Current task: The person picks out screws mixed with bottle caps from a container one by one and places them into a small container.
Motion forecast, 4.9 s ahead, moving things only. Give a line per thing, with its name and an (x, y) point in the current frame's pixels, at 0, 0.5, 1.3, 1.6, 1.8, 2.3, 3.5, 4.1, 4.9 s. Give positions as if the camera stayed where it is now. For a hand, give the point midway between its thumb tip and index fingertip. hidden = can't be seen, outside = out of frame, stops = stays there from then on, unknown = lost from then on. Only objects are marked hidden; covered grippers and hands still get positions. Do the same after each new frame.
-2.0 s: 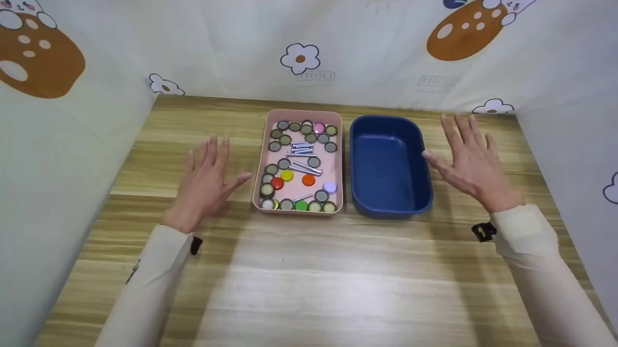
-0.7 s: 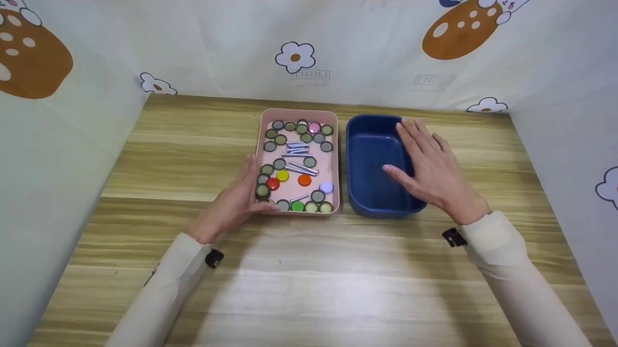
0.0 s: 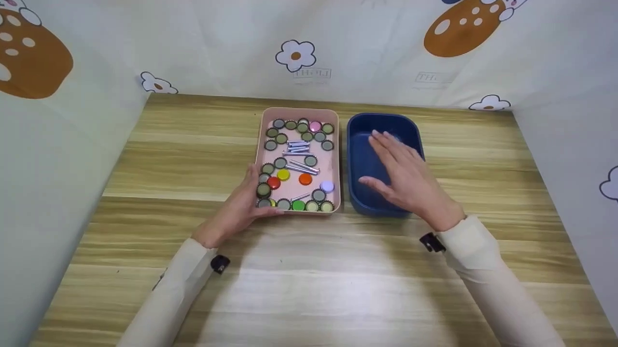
right hand: (363, 162) (340, 169) (313, 183) (306, 187) (305, 189) (300, 191) (299, 193) (298, 192) (305, 190)

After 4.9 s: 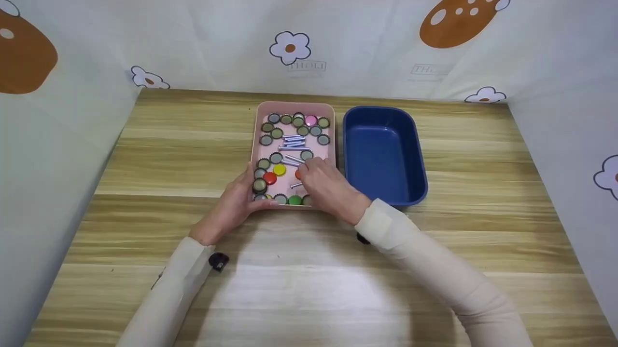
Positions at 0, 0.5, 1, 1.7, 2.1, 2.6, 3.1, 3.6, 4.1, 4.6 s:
short silver screw: (299, 184) (308, 176) (317, 165) (327, 156) (334, 147) (343, 141) (349, 137) (358, 127) (363, 125) (369, 121)
right hand: (301, 184) (313, 172) (325, 164) (332, 153) (344, 147) (355, 142) (360, 139) (367, 130) (372, 127) (378, 125)

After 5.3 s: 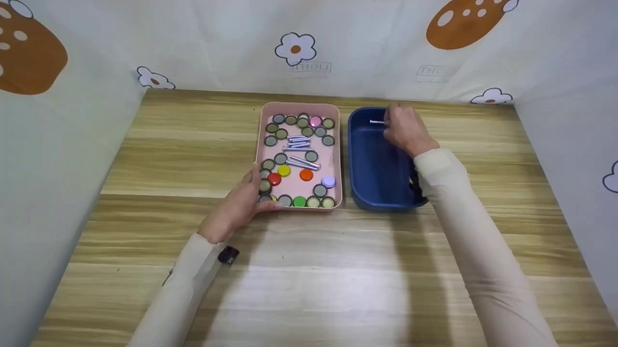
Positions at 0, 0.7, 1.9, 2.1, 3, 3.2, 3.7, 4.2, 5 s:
short silver screw: (379, 122) (379, 129) (379, 137) stops
right hand: (387, 126) (388, 133) (384, 138) (384, 137) (376, 131) (373, 130) (369, 125) (364, 126) (341, 133)

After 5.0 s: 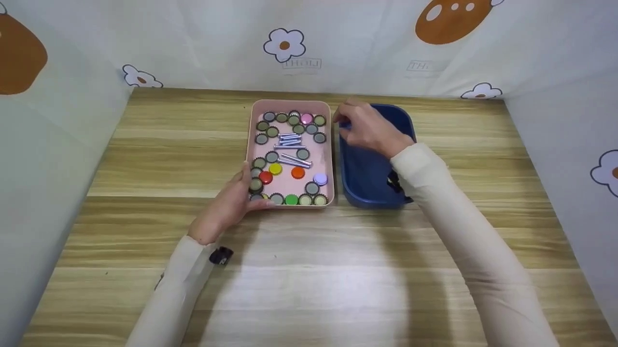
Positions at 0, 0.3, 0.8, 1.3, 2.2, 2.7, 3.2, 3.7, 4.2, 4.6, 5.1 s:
right hand: (332, 130) (325, 133) (315, 139) (304, 146) (290, 155) (286, 158) (289, 157) (301, 152) (304, 155) (305, 160) (304, 161)

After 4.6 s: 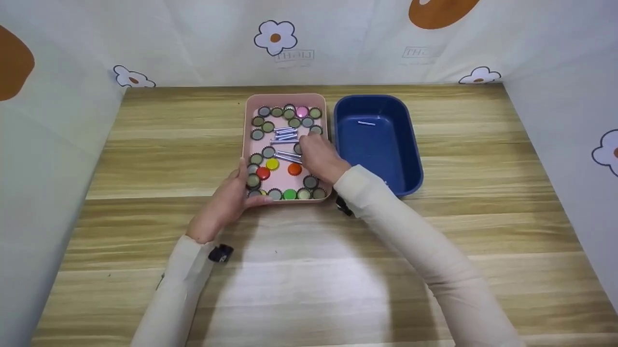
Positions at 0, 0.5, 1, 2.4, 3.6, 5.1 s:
long silver screw: (292, 154) (291, 155) (292, 155) (300, 146) (316, 126) (360, 112)
right hand: (301, 154) (301, 155) (299, 158) (308, 147) (323, 125) (371, 112)

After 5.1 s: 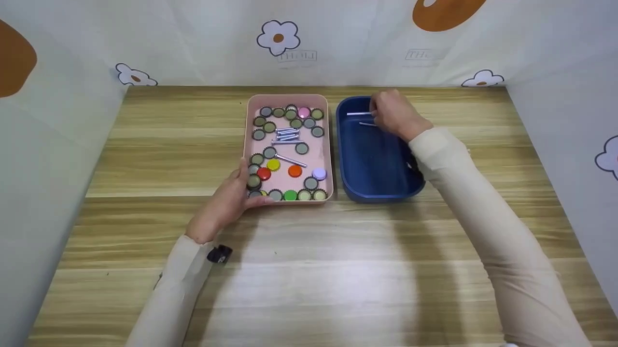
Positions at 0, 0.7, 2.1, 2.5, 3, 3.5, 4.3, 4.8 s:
long silver screw: (362, 114) (364, 121) (367, 130) (367, 130) (367, 129) (361, 128) (361, 128) hidden
right hand: (373, 114) (378, 120) (373, 126) (373, 127) (374, 125) (371, 123) (355, 124) (338, 118)

